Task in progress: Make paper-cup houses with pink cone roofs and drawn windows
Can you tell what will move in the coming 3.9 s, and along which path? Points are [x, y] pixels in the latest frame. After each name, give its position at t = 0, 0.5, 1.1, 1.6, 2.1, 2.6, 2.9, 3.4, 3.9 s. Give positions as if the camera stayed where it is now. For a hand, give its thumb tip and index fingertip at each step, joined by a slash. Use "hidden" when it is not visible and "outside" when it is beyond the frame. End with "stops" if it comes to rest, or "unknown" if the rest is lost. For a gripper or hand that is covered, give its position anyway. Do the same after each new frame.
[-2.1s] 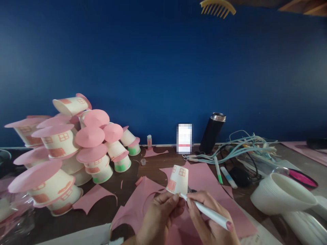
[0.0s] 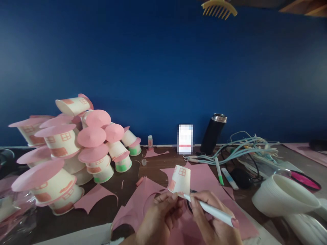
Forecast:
white marker with pink end: [212, 210] [213, 209] [214, 209] [214, 209] [214, 208] [220, 214] [217, 213] [212, 213] [209, 213]

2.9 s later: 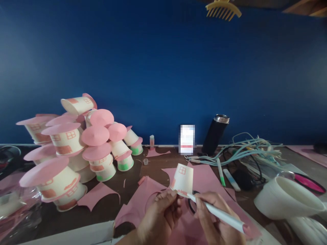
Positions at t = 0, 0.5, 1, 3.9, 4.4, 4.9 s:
white marker with pink end: [219, 213] [214, 213] [211, 213] hidden hidden hidden
left hand: [177, 192]/[176, 194] [179, 192]/[179, 194] [179, 193]/[181, 197] [179, 192]/[181, 201] [182, 193]/[182, 202] [181, 194]/[184, 203]
right hand: [199, 203]/[195, 202] [194, 202]/[191, 199] [194, 205]/[189, 200] unknown

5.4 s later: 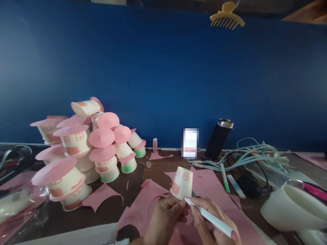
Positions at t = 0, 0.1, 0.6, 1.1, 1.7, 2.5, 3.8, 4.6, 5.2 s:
white marker with pink end: [211, 217] [210, 217] [219, 217] [212, 216] [222, 214] [216, 217] [224, 214] [225, 217] [225, 211]
left hand: [187, 201]/[190, 209] [188, 200]/[190, 210] [184, 198]/[188, 202] [185, 197]/[188, 204] [181, 197]/[182, 198] [184, 198]/[186, 202] [181, 196]/[181, 197] stops
right hand: [195, 209]/[189, 201] [195, 209]/[189, 201] [200, 208]/[195, 200] [196, 208]/[190, 200] [202, 206]/[197, 201] [197, 209]/[190, 198] [204, 205]/[199, 203] [204, 206]/[199, 201] [210, 195]/[209, 184]

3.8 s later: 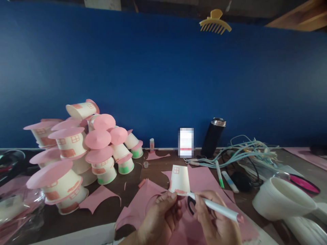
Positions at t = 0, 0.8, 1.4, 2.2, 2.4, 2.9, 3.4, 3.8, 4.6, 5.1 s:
white paper cup with drawn windows: [179, 180] [181, 180] [179, 178] [144, 137] [116, 143] [122, 165] [126, 182] [166, 188] [175, 188] [173, 188]
white marker with pink end: [217, 207] [217, 209] [217, 204] [212, 199] [207, 198] [202, 204] [200, 204] [207, 203] [207, 195] [203, 203]
black scissors: [191, 202] [191, 202] [191, 202] [191, 202] [191, 202] [191, 202] [191, 202] [191, 202] [191, 202] [199, 199]
left hand: [177, 193]/[178, 194] [178, 193]/[177, 194] [179, 193]/[180, 194] [140, 156]/[139, 155] [110, 166]/[108, 161] unknown
right hand: [198, 199]/[193, 198] [198, 200]/[194, 196] [204, 190]/[203, 180] [204, 193]/[201, 175] [199, 195]/[198, 179] [194, 198]/[192, 178] [191, 202]/[188, 183] [194, 198]/[192, 182] [199, 187]/[197, 181] [212, 216]/[199, 197]

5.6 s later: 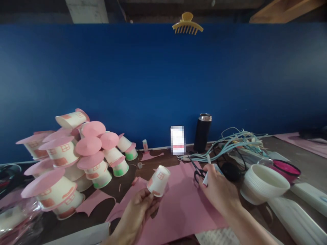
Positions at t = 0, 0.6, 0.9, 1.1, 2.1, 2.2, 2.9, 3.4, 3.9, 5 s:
white paper cup with drawn windows: [159, 181] [145, 174] [130, 168] [127, 167] [165, 189] [167, 188] [152, 195] [159, 203] [162, 205] [162, 209]
white marker with pink end: [207, 173] [204, 174] [186, 202] [182, 210] [186, 191] [189, 191] [183, 200] [193, 190] [193, 190] [184, 202]
large pink paper sheet: [181, 203] [172, 195] stops
left hand: [156, 190]/[156, 191] [142, 183]/[143, 183] [128, 180]/[127, 177] [125, 183]/[125, 180] [164, 208]/[166, 206] [166, 215]/[168, 212] [159, 199]/[155, 175] [165, 211]/[163, 187] [166, 214]/[164, 190] [166, 211]/[165, 188]
right hand: [202, 175]/[204, 172] [199, 177]/[198, 170] [181, 201]/[175, 194] [178, 212]/[170, 204] [172, 196]/[178, 180] [173, 194]/[179, 179] [173, 204]/[172, 187] [186, 192]/[184, 177] [185, 189]/[183, 176] [181, 208]/[180, 217]

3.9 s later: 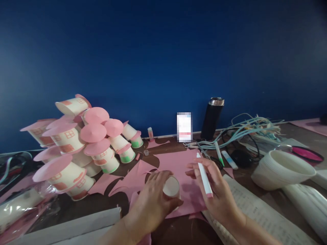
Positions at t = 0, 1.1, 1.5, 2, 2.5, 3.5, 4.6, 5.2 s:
white marker with pink end: [204, 176] [196, 188] [190, 213] [187, 218] [188, 217] [196, 204] [191, 179] [188, 174]
left hand: [176, 198]/[173, 175] [177, 195]/[174, 174] [178, 195]/[176, 180] stops
right hand: [196, 175]/[193, 162] [192, 193]/[192, 201] [190, 217]/[180, 219] [184, 221]/[178, 220] [183, 221]/[179, 218] [197, 209]/[193, 210] [188, 182]/[192, 188] [185, 175]/[188, 181]

